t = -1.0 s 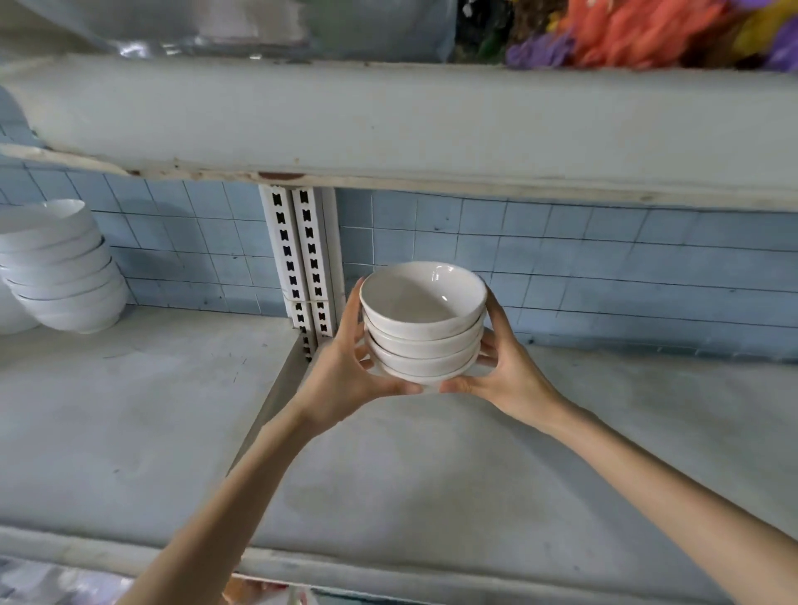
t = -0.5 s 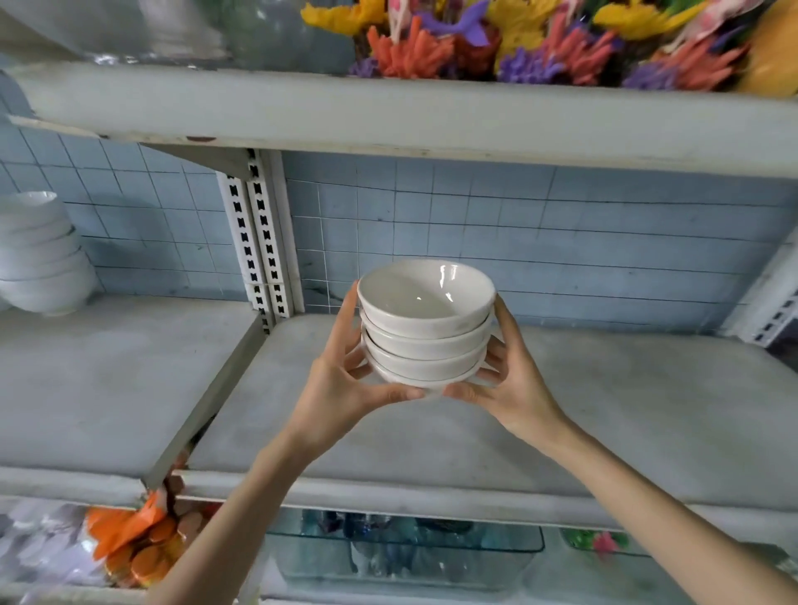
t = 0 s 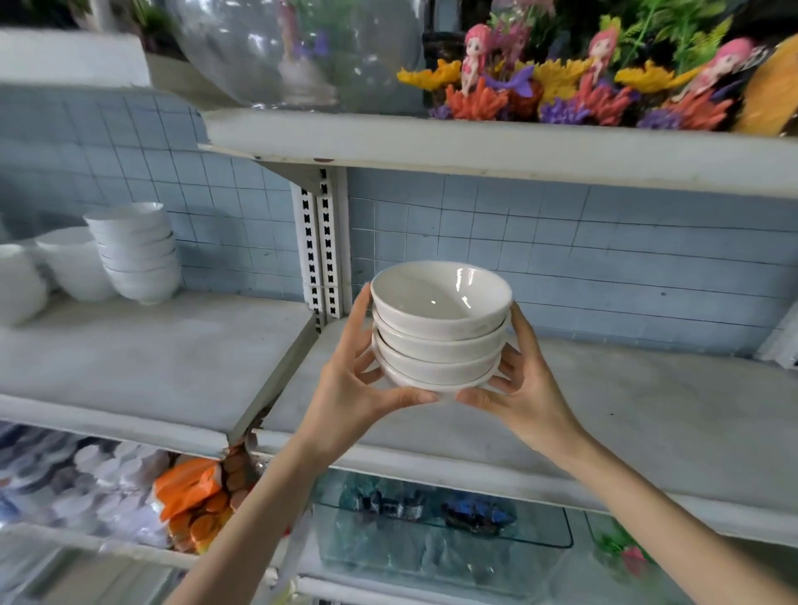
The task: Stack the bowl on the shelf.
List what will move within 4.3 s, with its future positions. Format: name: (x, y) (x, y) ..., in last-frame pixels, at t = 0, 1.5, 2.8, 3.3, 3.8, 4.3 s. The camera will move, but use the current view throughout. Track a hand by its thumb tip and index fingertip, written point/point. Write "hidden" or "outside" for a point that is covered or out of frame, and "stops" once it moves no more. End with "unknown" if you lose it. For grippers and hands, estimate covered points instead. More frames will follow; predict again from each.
stack of four white bowls: (440, 326) outside (35, 283) (20, 278) (27, 280) (17, 283)
left hand: (433, 401)/(374, 282) outside (10, 315)/(17, 269) (16, 307)/(18, 275) (13, 305)/(29, 285) outside
right hand: (457, 402)/(504, 293) outside/(67, 255) (33, 331)/(75, 270) outside/(71, 254) (1, 279)/(70, 258) outside/(63, 276)

